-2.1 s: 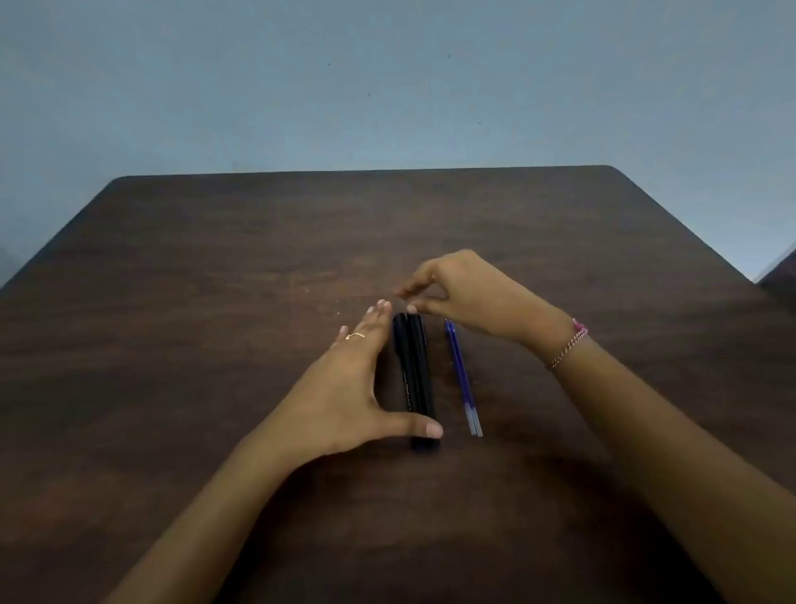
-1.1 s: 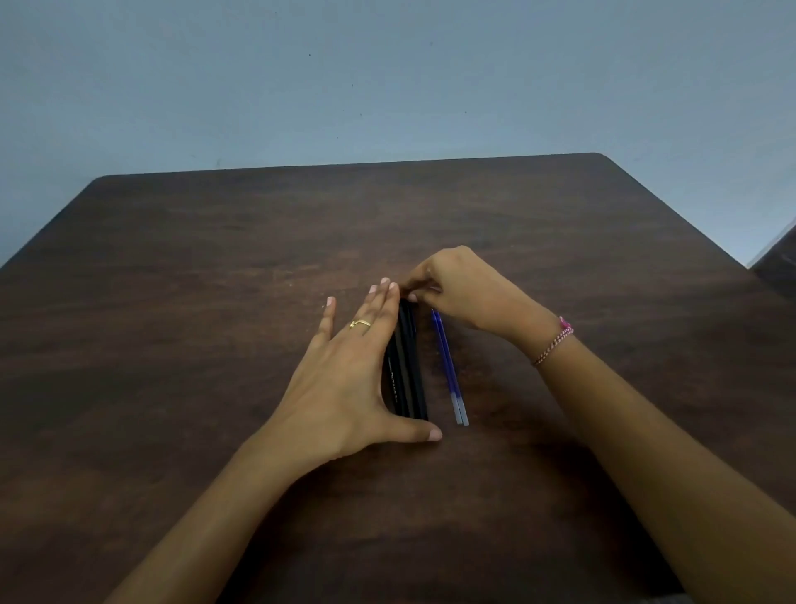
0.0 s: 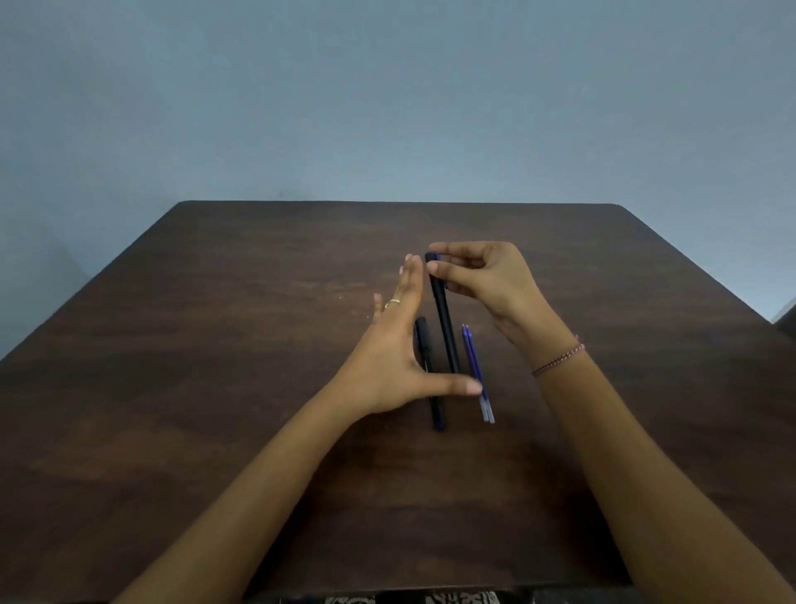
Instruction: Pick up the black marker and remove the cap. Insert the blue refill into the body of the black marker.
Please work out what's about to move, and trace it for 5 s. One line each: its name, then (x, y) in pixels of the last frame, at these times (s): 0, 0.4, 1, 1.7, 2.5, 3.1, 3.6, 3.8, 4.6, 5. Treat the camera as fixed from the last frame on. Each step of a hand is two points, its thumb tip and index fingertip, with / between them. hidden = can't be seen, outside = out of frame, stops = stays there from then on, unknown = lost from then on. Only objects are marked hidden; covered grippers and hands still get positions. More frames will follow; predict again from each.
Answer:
black marker body: (450, 342) (425, 328) (425, 325) (426, 321) (369, 305) (375, 317) (396, 334) (396, 333) (400, 326) (396, 324)
black marker cap: (435, 276) (451, 253) (453, 251) (455, 247) (390, 335) (403, 345) stops
blue and black marker tip section: hidden hidden hidden hidden (381, 256) (405, 261) (429, 275) (429, 274) (432, 263) (423, 261)
left hand: (485, 384)/(418, 249) (441, 267)/(456, 280) (434, 277)/(445, 261) (423, 283)/(447, 305) (381, 270)/(381, 268) (402, 293)/(395, 284) (430, 311)/(411, 301) (428, 311)/(410, 302) (427, 299)/(416, 293) (421, 296)/(411, 289)
right hand: (427, 267)/(429, 248) (442, 253)/(445, 239) (440, 257)/(430, 269) (450, 243)/(425, 247) (383, 329)/(392, 301) (418, 295)/(411, 290) (419, 263)/(427, 273) (420, 263)/(426, 272) (414, 266)/(427, 251) (423, 258)/(415, 236)

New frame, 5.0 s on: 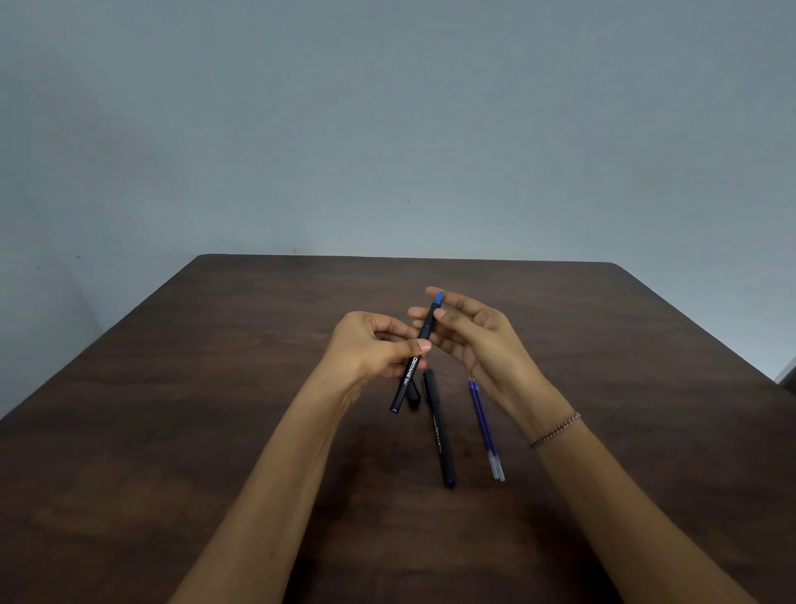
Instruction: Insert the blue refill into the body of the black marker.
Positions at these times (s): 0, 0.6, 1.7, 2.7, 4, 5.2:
black marker body: (409, 374) (411, 379) (419, 383) (418, 381) (422, 388) (422, 398)
blue and black marker tip section: (433, 314) (430, 317) (434, 314) (431, 316) (435, 326) (441, 342)
left hand: (430, 347)/(420, 340) (433, 351)/(421, 344) (438, 349)/(425, 343) (435, 354)/(424, 347) (440, 361)/(427, 354) (441, 376)/(431, 365)
right hand: (432, 311)/(425, 290) (431, 314)/(426, 298) (428, 317)/(430, 310) (422, 324)/(426, 322) (422, 328)/(433, 312) (435, 332)/(426, 314)

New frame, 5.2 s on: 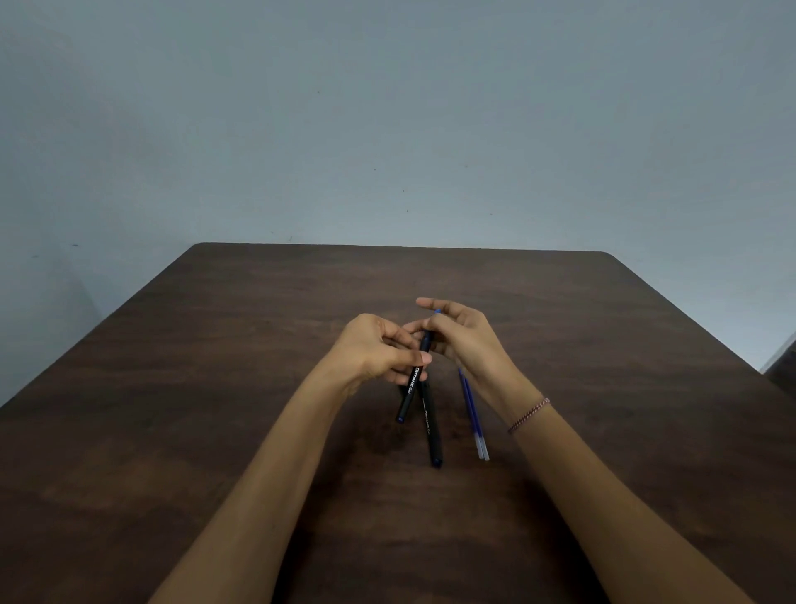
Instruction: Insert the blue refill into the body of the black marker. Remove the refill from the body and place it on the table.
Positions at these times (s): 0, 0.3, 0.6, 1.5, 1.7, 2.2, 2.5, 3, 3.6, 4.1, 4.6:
black marker body: (412, 384) (411, 383) (409, 380) (411, 376) (411, 378) (405, 381) (404, 388) (399, 383) (370, 366) (374, 363) (381, 367)
blue and black marker tip section: (430, 330) (427, 324) (426, 318) (432, 313) (428, 313) (420, 317) (430, 312) (457, 292) (394, 357) (391, 365) (394, 377)
blue refill: hidden hidden hidden hidden hidden hidden (422, 335) (417, 330) (379, 312) (380, 311) (390, 310)
left hand: (430, 363)/(421, 352) (428, 358)/(417, 349) (425, 357)/(417, 348) (428, 344)/(424, 335) (428, 341)/(423, 336) (418, 342)/(414, 342) (424, 349)/(417, 347) (420, 348)/(410, 343) (383, 329)/(375, 326) (385, 328)/(378, 329) (394, 326)/(386, 329)
right hand: (425, 320)/(417, 302) (411, 320)/(428, 307) (428, 313)/(422, 297) (422, 309)/(433, 294) (420, 311)/(429, 295) (415, 314)/(423, 295) (424, 309)/(433, 291) (456, 287)/(473, 275) (385, 352)/(399, 335) (381, 367)/(387, 348) (402, 339)/(402, 334)

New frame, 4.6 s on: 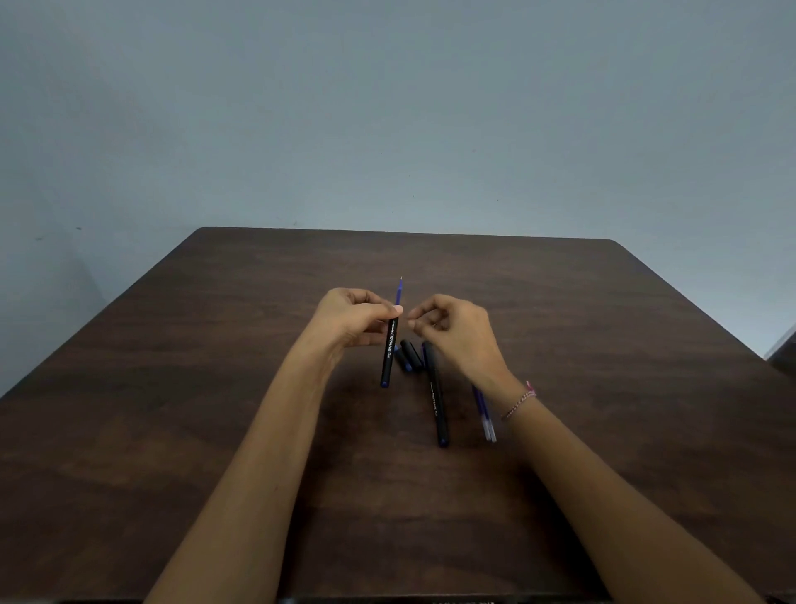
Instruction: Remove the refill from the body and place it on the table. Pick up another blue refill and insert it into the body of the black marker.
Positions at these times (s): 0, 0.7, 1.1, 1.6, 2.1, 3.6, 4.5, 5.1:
black marker body: (389, 350) (421, 350) (426, 373) (428, 393) (436, 381) (438, 373) (445, 347) (430, 342)
blue refill: (399, 294) (413, 300) (408, 318) (371, 315) (345, 381) (350, 396) (352, 373) (353, 358)
left hand: (403, 310)/(395, 312) (424, 307)/(419, 316) (413, 305)/(406, 312) (366, 290)/(360, 298) (352, 357)/(342, 356) (364, 360)/(345, 357) (452, 352)/(442, 331) (437, 349)/(426, 328)
right hand: (410, 323)/(410, 318) (408, 335)/(420, 324) (409, 358)/(422, 344) (414, 387)/(418, 368) (424, 369)/(429, 351) (427, 360)/(436, 339) (444, 332)/(451, 320) (459, 371)/(471, 356)

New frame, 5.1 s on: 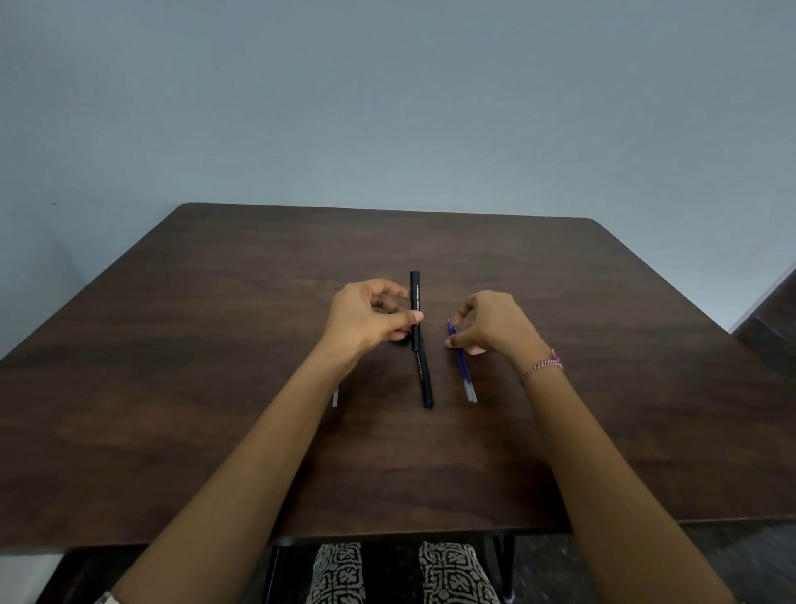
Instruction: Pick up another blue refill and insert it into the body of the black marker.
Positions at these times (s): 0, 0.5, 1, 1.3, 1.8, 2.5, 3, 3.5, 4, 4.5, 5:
black marker body: (415, 311) (431, 321) (431, 318) (434, 320) (436, 327) (433, 331) (433, 337) (426, 323) (426, 325) (422, 321) (403, 306)
blue refill: (459, 361) (468, 358) (467, 344) (469, 332) (482, 235) (480, 231) (457, 247) (431, 246) (439, 250) (428, 247) (411, 238)
left hand: (422, 317)/(412, 298) (436, 327)/(427, 305) (438, 323)/(429, 301) (440, 324)/(432, 302) (442, 336)/(438, 312) (438, 341)/(434, 319) (437, 344)/(435, 321) (429, 333)/(427, 311) (429, 333)/(428, 311) (424, 330)/(424, 308) (408, 312)/(405, 292)
right hand: (443, 340)/(455, 326) (447, 344)/(452, 326) (446, 338)/(458, 319) (454, 331)/(458, 318) (493, 246)/(495, 234) (490, 242)/(492, 229) (462, 255)/(464, 230) (429, 267)/(437, 231) (441, 259)/(445, 238) (434, 261)/(435, 237) (434, 266)/(436, 231)

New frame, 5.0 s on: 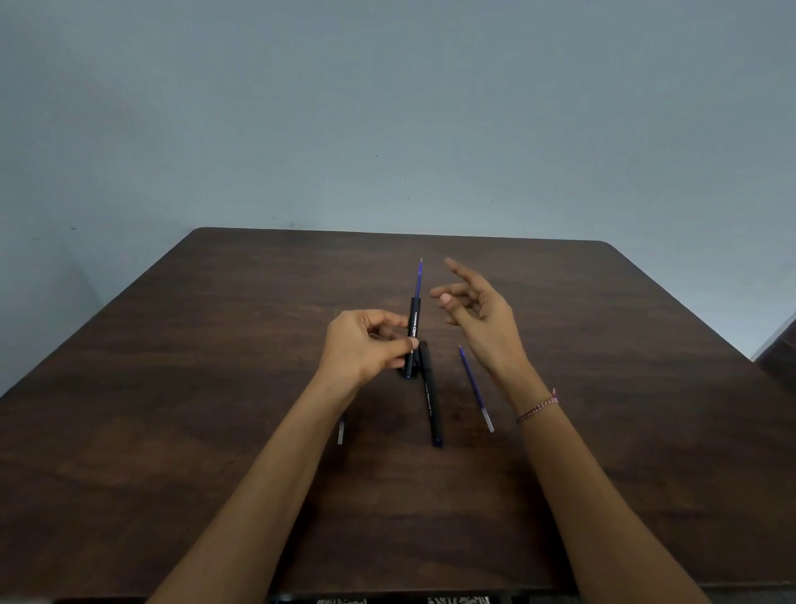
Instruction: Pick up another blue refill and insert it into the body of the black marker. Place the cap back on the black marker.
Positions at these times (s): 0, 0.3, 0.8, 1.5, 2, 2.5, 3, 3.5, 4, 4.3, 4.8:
black marker body: (412, 338) (387, 326) (389, 329) (420, 355) (432, 369) (430, 367) (425, 361) stops
blue and black marker tip section: hidden (397, 359) (429, 326) (478, 274) (465, 274) (457, 282) (439, 299) stops
blue refill: (418, 289) (389, 277) (393, 279) (433, 304) (448, 317) (447, 317) hidden hidden hidden hidden hidden
left hand: (416, 344)/(413, 323) (392, 331)/(385, 312) (392, 332)/(388, 313) (424, 364)/(423, 343) (436, 377)/(435, 354) (435, 375)/(432, 353) (428, 366)/(426, 347) stops
right hand: (443, 296)/(445, 260) (408, 340)/(400, 328) (387, 355)/(401, 349) (475, 277)/(475, 269) (463, 278)/(463, 267) (451, 285)/(450, 275) (431, 303)/(423, 304) (439, 290)/(425, 292) (441, 286)/(426, 278) (434, 293)/(429, 274) (432, 295)/(427, 276)

